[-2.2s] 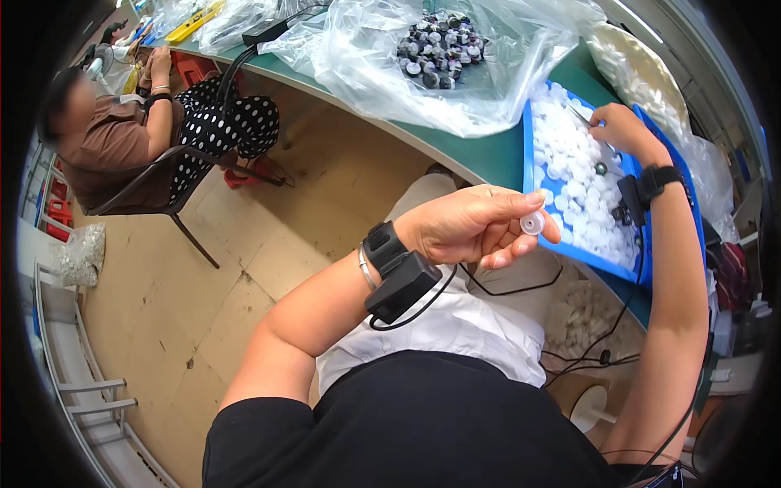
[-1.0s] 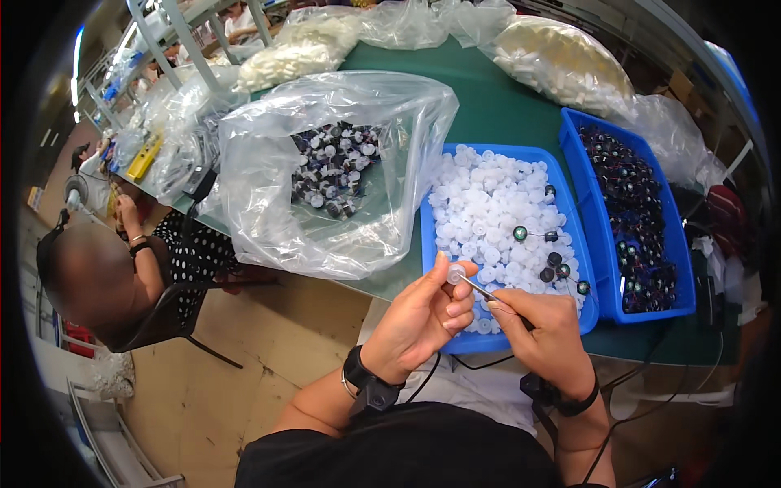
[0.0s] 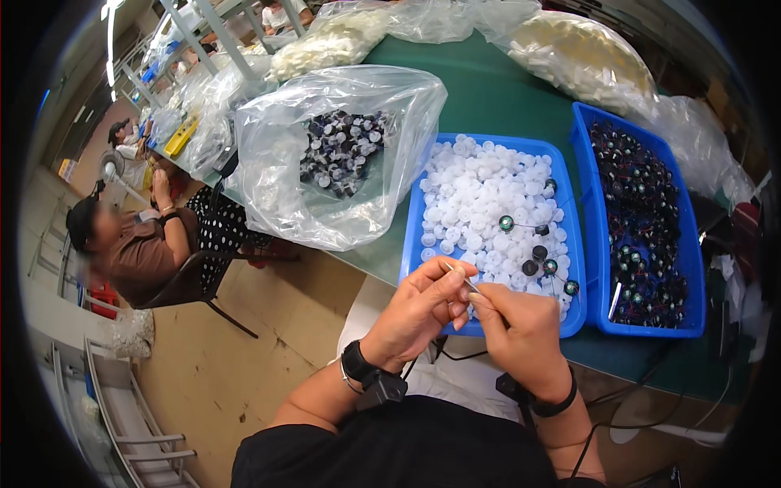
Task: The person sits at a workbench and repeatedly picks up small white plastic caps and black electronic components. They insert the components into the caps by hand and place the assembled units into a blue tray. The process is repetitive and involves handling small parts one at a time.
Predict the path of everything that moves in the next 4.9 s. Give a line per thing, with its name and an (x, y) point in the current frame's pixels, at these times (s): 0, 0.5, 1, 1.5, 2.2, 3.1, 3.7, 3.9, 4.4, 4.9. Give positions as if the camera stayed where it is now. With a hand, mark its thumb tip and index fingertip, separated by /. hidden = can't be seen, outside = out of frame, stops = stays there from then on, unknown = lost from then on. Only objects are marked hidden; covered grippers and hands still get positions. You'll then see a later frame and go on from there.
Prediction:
metal tweezers: (471, 285) (447, 303) (489, 244) (521, 193) stops
white plastic cap: (454, 274) (440, 303) (331, 265) (395, 297) (422, 336) (433, 351) (436, 359) stops
left hand: (456, 270)/(472, 273) (424, 292)/(449, 288) (328, 269)/(348, 260) (382, 285)/(407, 292) (412, 324)/(431, 333) (426, 341)/(444, 349) (429, 346)/(436, 360) (429, 347)/(435, 361) (429, 346)/(433, 364) (434, 353)/(444, 358)
right hand: (479, 299)/(482, 303) (446, 319)/(450, 314) (445, 301)/(449, 301) (516, 216)/(526, 213) (433, 361)/(435, 361) (446, 371)/(448, 376) (443, 371)/(442, 370) (442, 371)/(442, 369) (444, 370)/(446, 366) (445, 367)/(450, 365)

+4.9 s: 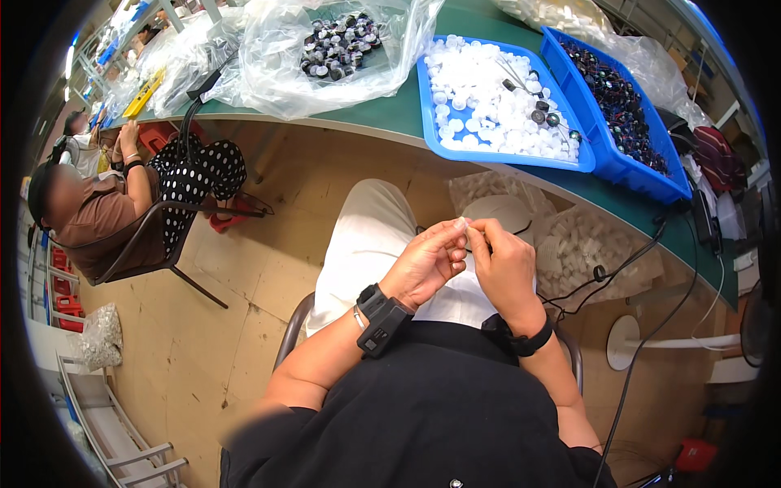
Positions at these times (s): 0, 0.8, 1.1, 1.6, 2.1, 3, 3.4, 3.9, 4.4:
white plastic cap: (464, 226) (466, 227) (465, 232) (468, 235) (469, 237) (468, 233) (475, 240) (467, 231) (481, 232)
black-green wired component: hidden (477, 237) (480, 242) (489, 247) (488, 250) (473, 238) (475, 239) stops
left hand: (458, 219)/(469, 226) (457, 218)/(470, 227) (456, 220)/(469, 230) (458, 222)/(472, 232) (460, 223)/(465, 237) (474, 238)/(474, 228) (482, 246)/(475, 236) (474, 238)/(466, 230) (469, 234)/(476, 237)

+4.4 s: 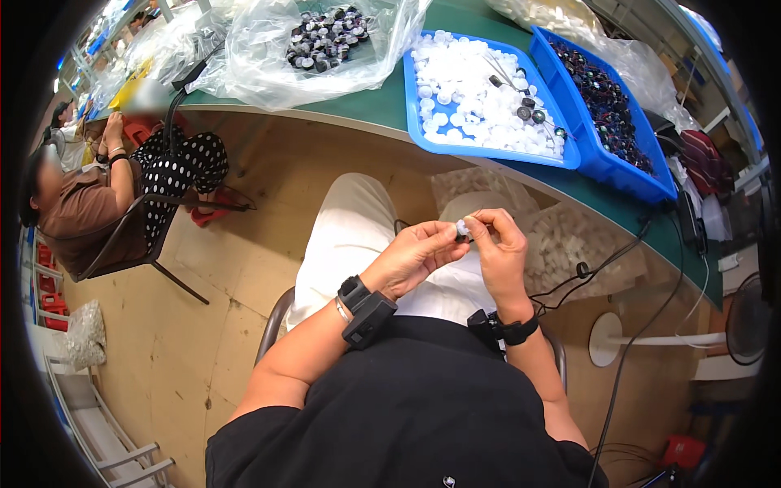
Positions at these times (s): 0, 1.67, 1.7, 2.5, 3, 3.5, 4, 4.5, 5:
white plastic cap: (463, 227) (457, 221) (457, 221) (456, 168) hidden hidden hidden hidden hidden
black-green wired component: (463, 237) (450, 223) (450, 223) (458, 177) hidden hidden hidden hidden hidden
black-green wired component: (524, 113) (524, 113) (524, 113) (524, 113) hidden hidden hidden (536, 101) (513, 123)
round black component: (528, 102) (528, 102) (528, 102) (528, 102) (530, 110) (526, 110) (499, 76) stops
left hand: (451, 228)/(458, 232) (452, 229)/(455, 222) (452, 227)/(455, 222) (437, 153)/(455, 174) (449, 116)/(471, 114) outside outside (454, 140)/(456, 138) (476, 133)/(473, 125)
right hand: (469, 221)/(471, 221) (467, 215)/(460, 221) (468, 215)/(460, 219) (470, 193)/(484, 163) (520, 112)/(529, 106) (518, 112)/(526, 107) (523, 104)/(526, 99) (530, 106)/(528, 82) (508, 122)/(513, 78)

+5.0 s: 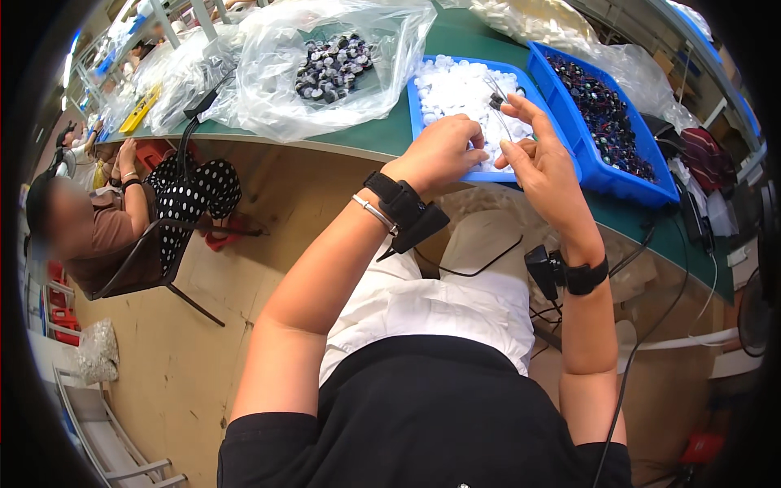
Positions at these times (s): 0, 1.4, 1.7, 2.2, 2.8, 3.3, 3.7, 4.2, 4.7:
black-green wired component: (512, 146) (478, 262) (474, 280) (483, 263) hidden hidden hidden hidden hidden
left hand: (480, 156)/(476, 149) (468, 248)/(474, 252) (470, 262)/(471, 265) (449, 244)/(463, 234) (443, 233)/(465, 250) stops
right hand: (508, 145)/(511, 101) (475, 249)/(460, 226) (475, 270)/(466, 274) (487, 252)/(479, 255) (477, 265)/(481, 264) (477, 266)/(479, 266) stops

